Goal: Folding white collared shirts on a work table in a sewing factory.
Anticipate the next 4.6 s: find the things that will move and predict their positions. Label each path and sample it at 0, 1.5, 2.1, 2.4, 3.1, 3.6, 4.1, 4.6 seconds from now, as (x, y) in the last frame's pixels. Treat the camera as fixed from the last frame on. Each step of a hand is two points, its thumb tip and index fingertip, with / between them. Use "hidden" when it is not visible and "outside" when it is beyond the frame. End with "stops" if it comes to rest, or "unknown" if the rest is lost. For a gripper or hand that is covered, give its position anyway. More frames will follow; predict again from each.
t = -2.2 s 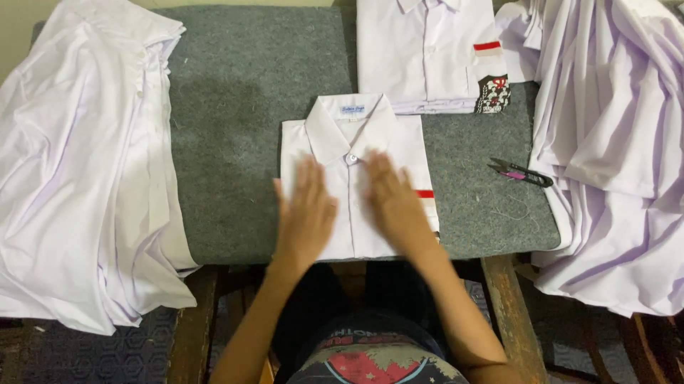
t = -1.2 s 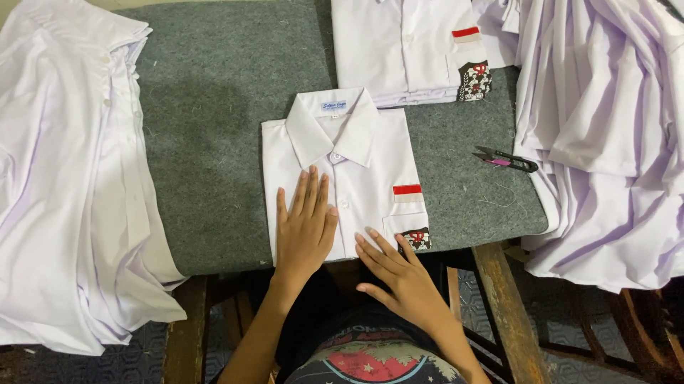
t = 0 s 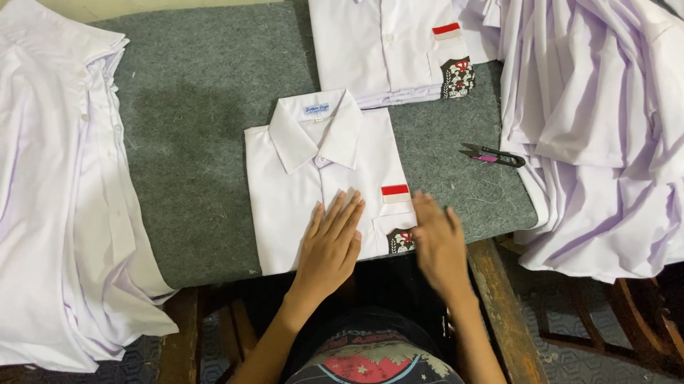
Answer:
left hand: (356, 231)/(365, 199) (386, 229)/(387, 192) (385, 229)/(386, 193) (385, 228)/(385, 191) (385, 229)/(385, 193) (386, 232)/(385, 197) (317, 209)/(313, 176) (313, 212)/(313, 205)
right hand: (413, 229)/(410, 198) (394, 176)/(402, 180) (402, 145)/(408, 147) (400, 149)/(404, 137) (374, 147)/(385, 121) (382, 164)/(388, 131) (367, 199)/(370, 169) (367, 198)/(368, 171)

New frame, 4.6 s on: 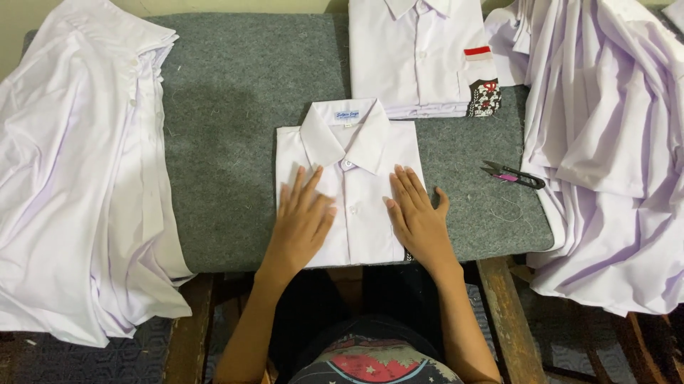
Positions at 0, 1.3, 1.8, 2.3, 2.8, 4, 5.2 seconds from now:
left hand: (334, 209)/(333, 203) (290, 189)/(272, 160) (313, 204)/(305, 172) (320, 206)/(307, 174) (331, 230)/(309, 189) (362, 196)/(350, 161) (312, 171)/(301, 143)
right hand: (387, 201)/(390, 176) (307, 277)/(295, 240) (358, 241)/(347, 230) (388, 212)/(391, 185) (382, 221)/(384, 191) (360, 192)/(360, 162) (319, 223)/(318, 192)

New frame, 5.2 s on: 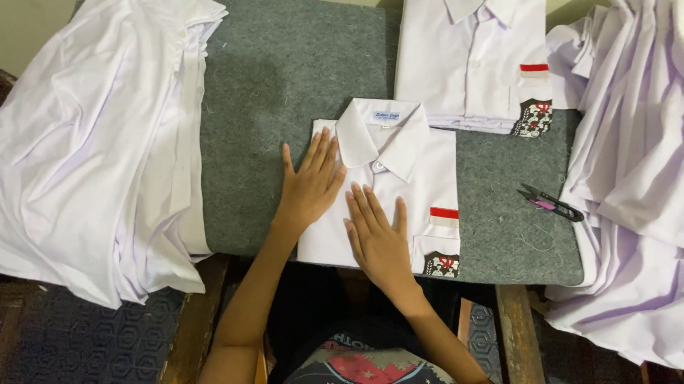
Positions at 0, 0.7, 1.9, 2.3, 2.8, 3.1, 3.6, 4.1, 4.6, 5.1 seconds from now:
folded white collared shirt: (379, 193) (379, 193) (379, 193) (379, 193) (379, 193) (379, 193) (379, 193) (382, 195) (381, 194) (424, 129)
left hand: (343, 170)/(336, 139) (345, 179)/(334, 144) (414, 233)/(413, 197) (400, 242)/(412, 213) (329, 216)/(312, 178) (381, 163)/(372, 121) (337, 157)/(329, 126) (326, 169)/(308, 149) (330, 160)/(317, 157) (362, 69)/(338, 66)
right hand: (345, 224)/(348, 192) (363, 238)/(362, 204) (454, 229)/(452, 210) (412, 235)/(418, 207) (421, 225)/(420, 204) (380, 154)/(380, 126) (404, 152)/(412, 122) (445, 173)/(453, 174) (444, 176)/(444, 181) (505, 127)/(501, 143)

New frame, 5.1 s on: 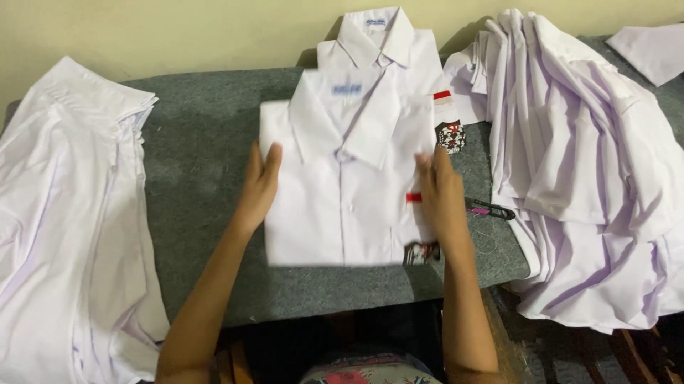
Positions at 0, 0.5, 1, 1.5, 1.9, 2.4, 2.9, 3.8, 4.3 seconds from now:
folded white collared shirt: (349, 176) (386, 80) (384, 79) (385, 84) stops
unfolded white collared shirt: (64, 235) (64, 235) (64, 235) (64, 235) (64, 235) (64, 235) (64, 235) (49, 269) (19, 255)
left hand: (282, 136)/(267, 131) (324, 54)/(324, 57) (329, 55)/(300, 38) (376, 41)/(355, 23) (378, 44)/(356, 30) (358, 64)/(341, 46) (323, 226)/(314, 197) (78, 258)/(68, 258) (58, 269)/(56, 264)
right hand: (420, 159)/(424, 171) (449, 41)/(449, 57) (439, 58)/(450, 48) (389, 33)/(390, 20) (390, 39)/(389, 27) (419, 76)/(424, 62) (349, 230)/(345, 202) (113, 230)/(112, 224) (49, 209)/(86, 222)

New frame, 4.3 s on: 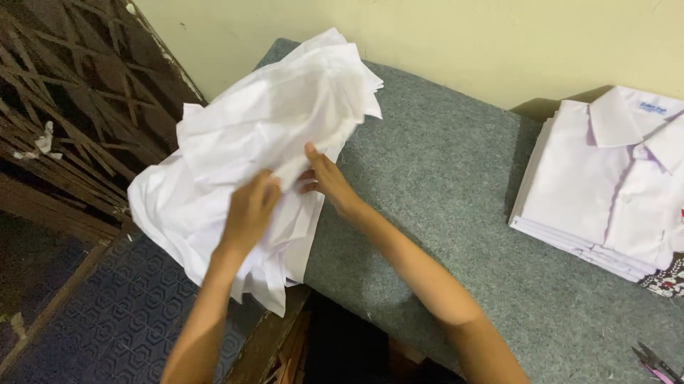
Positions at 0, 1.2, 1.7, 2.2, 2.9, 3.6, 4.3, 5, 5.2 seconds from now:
unfolded white collared shirt: (262, 160) (495, 280) (454, 293) (458, 295) (458, 291) (495, 301) (487, 333) stops
left hand: (277, 184)/(275, 179) (401, 287)/(404, 275) (414, 332)/(412, 334) (400, 313)/(395, 338) (416, 225)/(414, 213) (385, 187)/(388, 185) (375, 229)/(352, 242) (475, 294)/(488, 265) (473, 295)/(485, 266)
right hand: (306, 141)/(301, 158) (622, 222)/(597, 203) (463, 266)/(460, 231) (442, 269)/(445, 246) (495, 258)/(490, 242) outside outside (508, 310)/(518, 281) (501, 310)/(515, 285)

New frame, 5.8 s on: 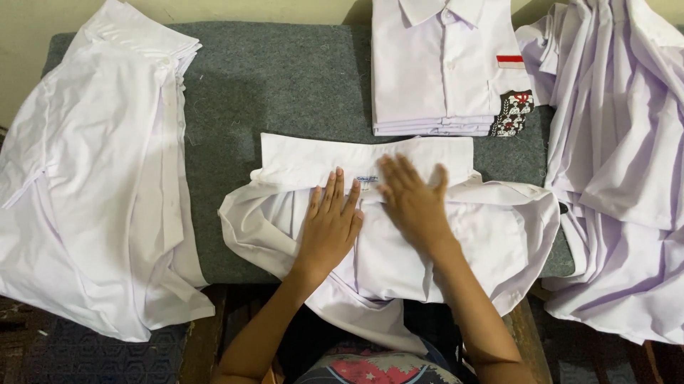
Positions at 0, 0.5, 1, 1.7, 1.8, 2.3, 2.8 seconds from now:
unfolded white collared shirt: (379, 237) (379, 237) (379, 237) (379, 237) (381, 234) (381, 232) (383, 215)
left hand: (360, 212)/(358, 182) (361, 213)/(360, 181) (360, 213)/(359, 182) (361, 213)/(360, 182) (361, 219)/(360, 186) (251, 162)/(250, 168) (258, 129)/(252, 137)
right hand: (374, 191)/(376, 164) (369, 193)/(369, 168) (377, 188)/(370, 168) (450, 153)/(461, 137) (478, 162)/(487, 151) (489, 175)/(490, 174) (512, 141)/(509, 147)

